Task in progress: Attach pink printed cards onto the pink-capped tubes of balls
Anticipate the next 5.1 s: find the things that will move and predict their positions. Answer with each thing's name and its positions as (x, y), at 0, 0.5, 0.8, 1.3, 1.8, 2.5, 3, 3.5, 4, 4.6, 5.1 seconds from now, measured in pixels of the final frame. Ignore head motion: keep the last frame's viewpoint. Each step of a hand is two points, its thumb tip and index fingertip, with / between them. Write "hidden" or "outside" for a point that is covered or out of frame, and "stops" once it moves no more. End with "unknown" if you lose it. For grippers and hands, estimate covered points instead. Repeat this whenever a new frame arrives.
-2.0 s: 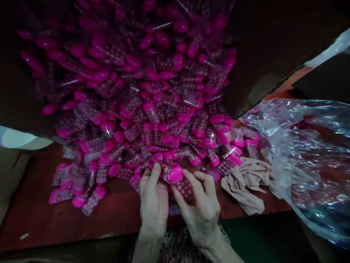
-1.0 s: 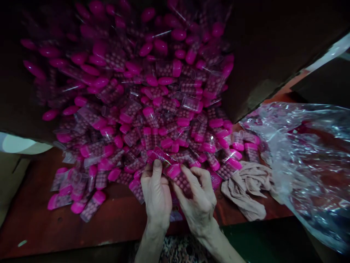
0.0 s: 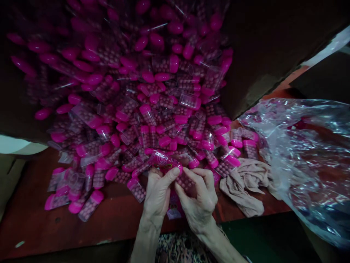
pink-capped tube of balls: (183, 178) (180, 180) (183, 180) (180, 180) (180, 183) (178, 176) (174, 165) (171, 169) (171, 166) (173, 170) (173, 176)
pink printed card: (165, 160) (160, 161) (163, 162) (159, 160) (163, 165) (166, 155) (164, 146) (156, 149) (159, 149) (161, 156) (166, 155)
left hand: (180, 167)/(178, 162) (173, 164)/(176, 164) (180, 168)/(183, 165) (169, 166)/(174, 164) (179, 173)/(187, 173) (181, 167)/(186, 174) (173, 159)/(177, 166) (164, 154)/(171, 160) (162, 157)/(174, 171) (168, 160)/(173, 172) (172, 166)/(173, 178)
right hand: (182, 177)/(183, 170) (179, 179)/(179, 171) (181, 180)/(183, 171) (176, 185)/(179, 175) (175, 190)/(178, 180) (174, 184)/(177, 174) (170, 171)/(172, 167) (166, 181)/(167, 171) (174, 174)/(177, 170) (170, 177)/(175, 170) (163, 192)/(174, 163)

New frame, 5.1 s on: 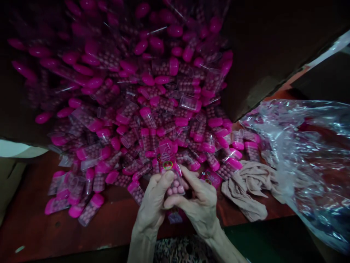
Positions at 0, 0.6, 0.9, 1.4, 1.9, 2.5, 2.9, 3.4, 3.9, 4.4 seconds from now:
pink-capped tube of balls: (173, 180) (165, 176) (164, 174) (168, 174) (171, 173) hidden hidden hidden hidden hidden
pink printed card: (167, 159) (158, 161) (156, 165) (162, 167) (165, 165) hidden hidden hidden hidden hidden
pink printed card: (174, 216) (174, 216) (174, 216) (174, 216) (174, 216) (174, 216) (174, 216) (174, 216) (174, 216) (174, 203)
beige cloth rag: (248, 186) (248, 186) (248, 186) (248, 186) (248, 186) (248, 186) (248, 182) (255, 180) (250, 187) (250, 187)
left hand: (173, 171)/(174, 183) (164, 167)/(169, 175) (165, 170)/(166, 170) (171, 171)/(175, 171) (173, 169)/(180, 172) unknown
right hand: (164, 197)/(175, 167) (169, 186)/(170, 180) (168, 183)/(169, 185) (171, 186)/(170, 184) (173, 183)/(175, 185) (217, 191)/(220, 182) (239, 205)/(240, 188) (248, 203)/(244, 200) (214, 202)/(212, 191) (180, 204)/(174, 201)

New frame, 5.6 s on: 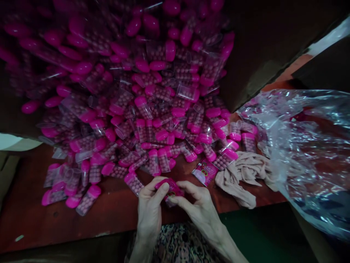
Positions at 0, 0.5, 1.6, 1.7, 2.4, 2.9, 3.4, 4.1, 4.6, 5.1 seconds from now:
pink printed card: (170, 191) (163, 181) (140, 157) (141, 154) (160, 134) (164, 140) (161, 141) (149, 141) (142, 148) (141, 151)
pink-capped tube of balls: (164, 160) (164, 160) (172, 168) (172, 168) (176, 160) (177, 164) (175, 166) (170, 164) (159, 167) (155, 169)
left hand: (168, 183)/(170, 183) (162, 175)/(158, 174) (131, 146)/(129, 147) (133, 141)/(131, 145) (165, 135)/(158, 139) (178, 151)/(174, 149) (181, 158)/(181, 159) (164, 150)/(168, 153) (152, 163)/(165, 158) (155, 166)/(165, 166)
right hand: (172, 194)/(171, 191) (173, 182)/(166, 184) (175, 170)/(175, 165) (175, 172)/(175, 165) (179, 165)/(181, 157) (182, 170)/(179, 159) (179, 172)/(177, 164) (174, 174)/(178, 157) (161, 181)/(159, 162) (159, 179)/(156, 164)

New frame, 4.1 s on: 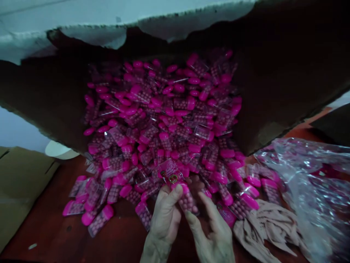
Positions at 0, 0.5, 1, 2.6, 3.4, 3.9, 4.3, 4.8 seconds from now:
pink printed card: (171, 173) (165, 179) (165, 181) (162, 163) (80, 195) hidden hidden hidden
pink-capped tube of balls: (186, 199) (176, 201) (172, 202) (166, 180) (89, 207) hidden hidden hidden
left hand: (183, 185)/(185, 188) (174, 195)/(183, 192) (177, 199)/(184, 200) (163, 169)/(168, 179) (99, 212)/(117, 199) outside/(240, 245) (257, 247)/(259, 237) (212, 229)/(215, 211)
right hand: (189, 210)/(193, 194) (179, 215)/(177, 195) (177, 212)/(173, 196) (169, 183)/(166, 186) (180, 208)/(179, 198) (259, 247)/(258, 231) (272, 253)/(267, 238) (232, 226)/(230, 213)

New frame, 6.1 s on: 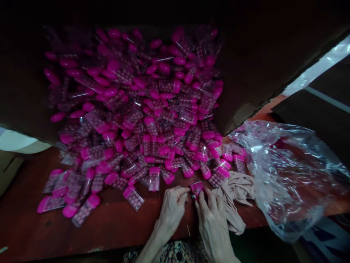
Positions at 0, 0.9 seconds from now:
right hand: (203, 205)/(194, 195) (210, 210)/(200, 192)

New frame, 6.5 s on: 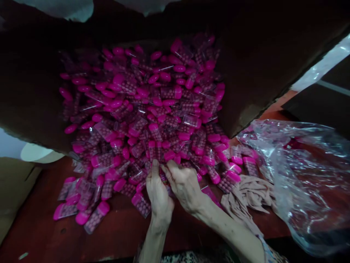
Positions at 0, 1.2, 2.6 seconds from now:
pink printed card: (166, 175) (198, 196) (208, 202)
left hand: (157, 160)/(163, 168) (183, 208)/(179, 200) unknown
right hand: (165, 170)/(164, 179) (206, 183)/(205, 195) (217, 198)/(216, 199)

